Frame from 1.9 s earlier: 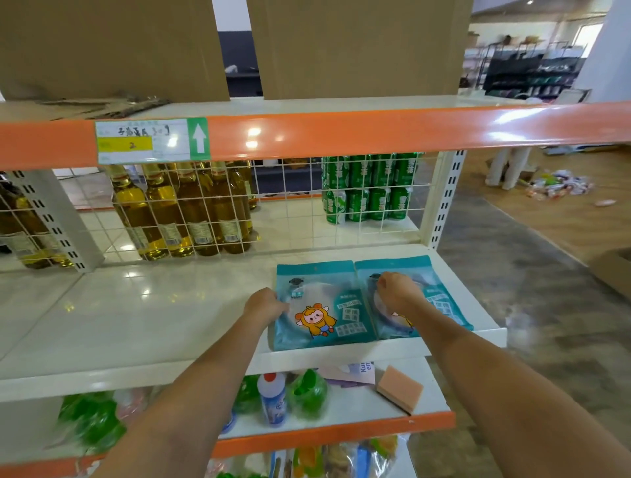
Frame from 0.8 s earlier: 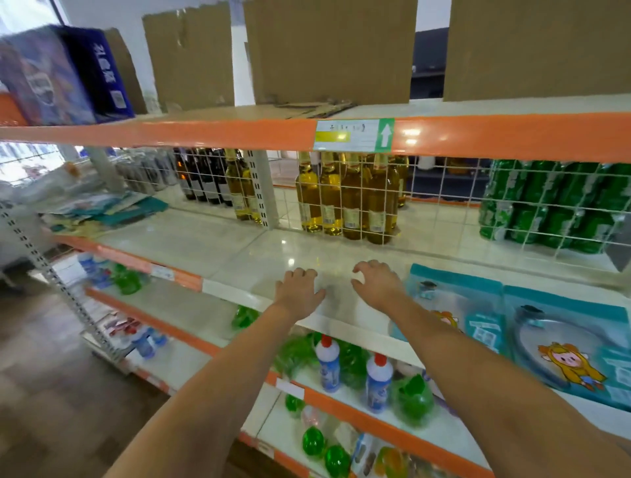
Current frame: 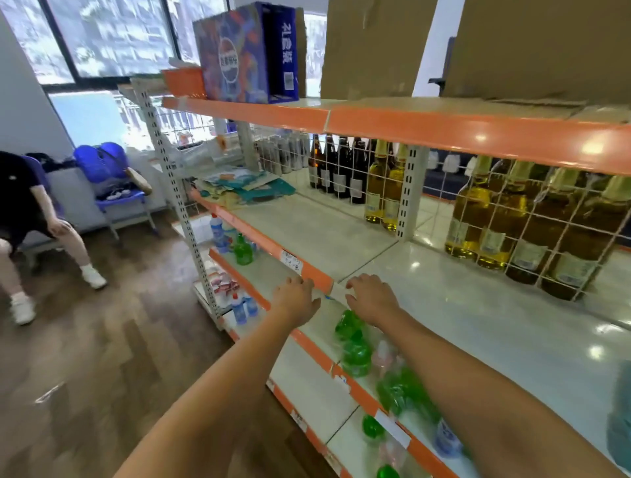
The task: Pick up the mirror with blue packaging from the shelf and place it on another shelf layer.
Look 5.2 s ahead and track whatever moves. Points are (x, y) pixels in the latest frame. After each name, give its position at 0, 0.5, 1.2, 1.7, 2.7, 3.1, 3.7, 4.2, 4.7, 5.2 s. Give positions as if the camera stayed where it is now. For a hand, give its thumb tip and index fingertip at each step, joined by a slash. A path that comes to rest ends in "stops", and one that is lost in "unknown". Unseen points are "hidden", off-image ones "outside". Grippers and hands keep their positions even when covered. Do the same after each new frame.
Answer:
left hand: (319, 296)/(308, 283) (269, 275)/(256, 266) (211, 255)/(203, 243) (203, 238)/(197, 230) (206, 186)/(205, 183) (210, 173)/(214, 171) (225, 167)/(227, 165) (229, 168)/(231, 167) (227, 168)/(232, 168) (237, 169)/(243, 169)
right hand: (347, 291)/(347, 280) (292, 263)/(290, 255) (222, 245)/(221, 238) (212, 226)/(212, 221) (227, 184)/(230, 180) (241, 175)/(246, 175) (257, 174)/(267, 173) (255, 174)/(266, 175) (247, 177)/(248, 178) (259, 177)/(257, 180)

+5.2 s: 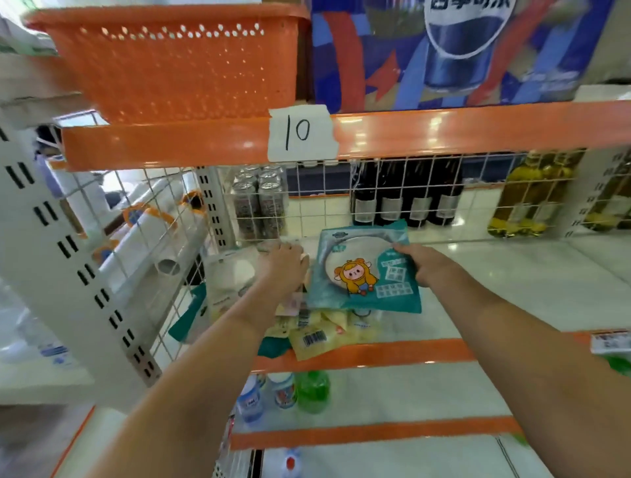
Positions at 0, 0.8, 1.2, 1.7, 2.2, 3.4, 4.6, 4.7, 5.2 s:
round mirror in blue cartoon packaging: (364, 269) (604, 317) outside outside outside outside outside outside outside
left hand: (304, 255)/(296, 250) (523, 274)/(508, 270) outside/(626, 302) outside outside outside outside outside outside
right hand: (385, 249)/(389, 256) outside outside outside outside outside outside outside outside

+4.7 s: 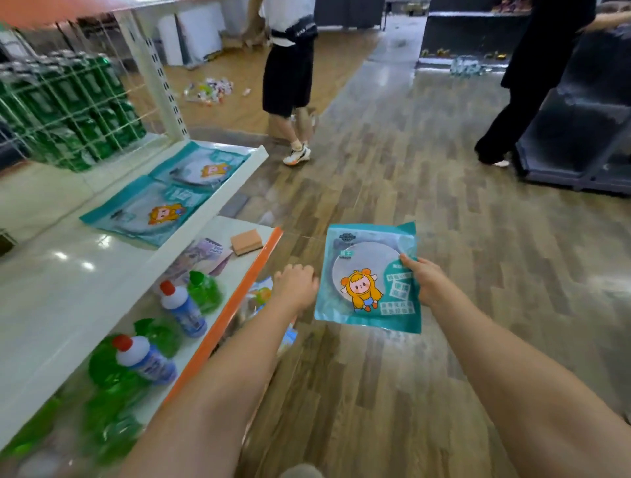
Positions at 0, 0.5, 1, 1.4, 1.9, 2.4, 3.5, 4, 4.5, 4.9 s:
round mirror in blue cartoon packaging: (369, 277) (326, 224) (283, 187) (229, 168) (168, 185) (114, 200) (61, 262) (80, 258) stops
left hand: (312, 273)/(305, 275) (271, 218)/(266, 222) (230, 182)/(227, 191) (179, 177)/(175, 183) (111, 217)/(107, 221) (50, 227)/(50, 243) (12, 294)/(15, 308) (30, 296)/(26, 309) (33, 303)/(28, 313) (38, 304)/(27, 313)
right hand: (393, 259)/(394, 266) (343, 203)/(345, 209) (298, 165)/(301, 171) (242, 143)/(247, 149) (175, 162)/(182, 167) (113, 182)/(126, 185) (120, 196)/(126, 203) (135, 193)/(137, 200) (140, 197)/(143, 206) (141, 199)/(145, 209)

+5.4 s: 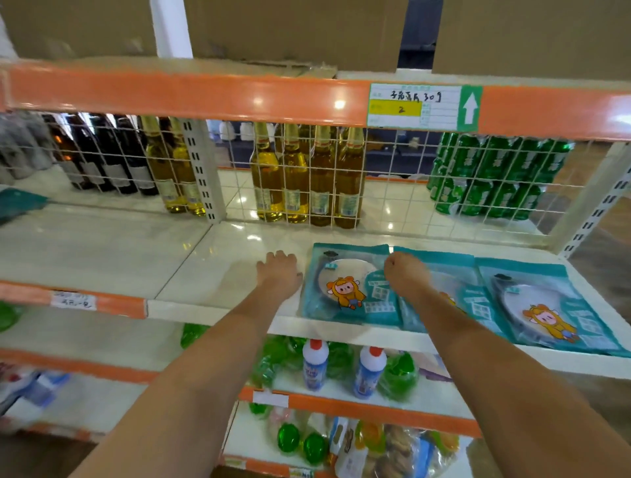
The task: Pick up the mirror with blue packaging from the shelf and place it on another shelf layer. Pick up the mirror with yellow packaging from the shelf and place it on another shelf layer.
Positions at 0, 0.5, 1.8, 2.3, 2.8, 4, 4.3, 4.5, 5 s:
left hand: (299, 267)/(290, 256) (227, 274)/(215, 264) outside outside outside outside outside outside outside
right hand: (392, 260)/(391, 265) (274, 258)/(276, 250) outside outside outside outside/(15, 192) outside/(13, 199) outside/(12, 199) outside

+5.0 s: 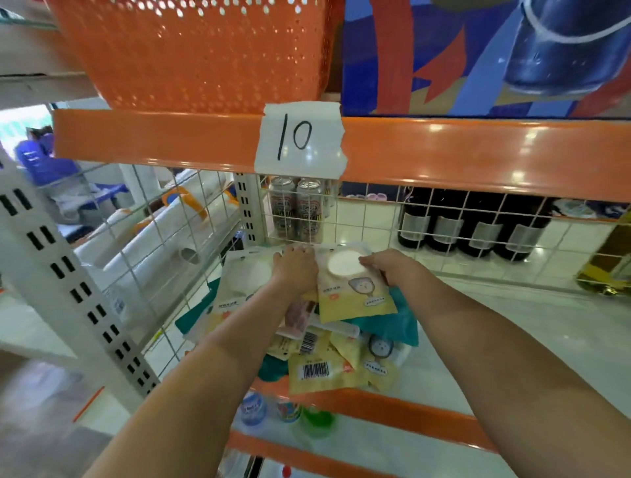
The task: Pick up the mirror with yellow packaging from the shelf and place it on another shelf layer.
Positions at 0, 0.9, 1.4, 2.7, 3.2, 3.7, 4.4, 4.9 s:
hand mirror in yellow packaging: (352, 281) (493, 335) outside hidden hidden hidden hidden hidden
left hand: (311, 261)/(307, 248) (440, 298)/(435, 285) outside unknown
right hand: (355, 263)/(366, 267) (513, 315)/(512, 321) outside unknown

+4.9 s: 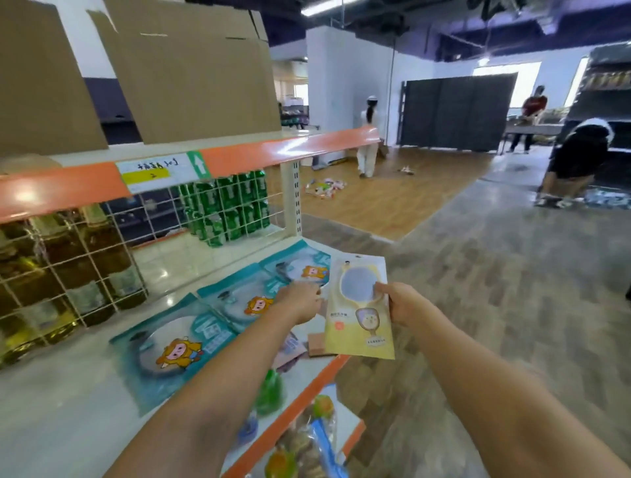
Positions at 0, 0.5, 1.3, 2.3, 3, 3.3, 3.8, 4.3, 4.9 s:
hand mirror in yellow packaging: (358, 306) (272, 309) (148, 349) (86, 364) (60, 397) (76, 395) (81, 399) (66, 395) (66, 395)
left hand: (319, 294)/(315, 293) (246, 319)/(240, 320) (102, 360)/(96, 361) (61, 356)/(59, 366) (23, 401)/(23, 408) (42, 401)/(39, 406) (31, 412)/(19, 414) (6, 407)/outside outside
right hand: (369, 290)/(370, 294) (280, 286)/(280, 287) (166, 321)/(171, 324) (126, 326)/(124, 331) (149, 317)/(147, 321) (149, 317)/(147, 319) (151, 319)/(148, 323) (93, 344)/(86, 341) outside

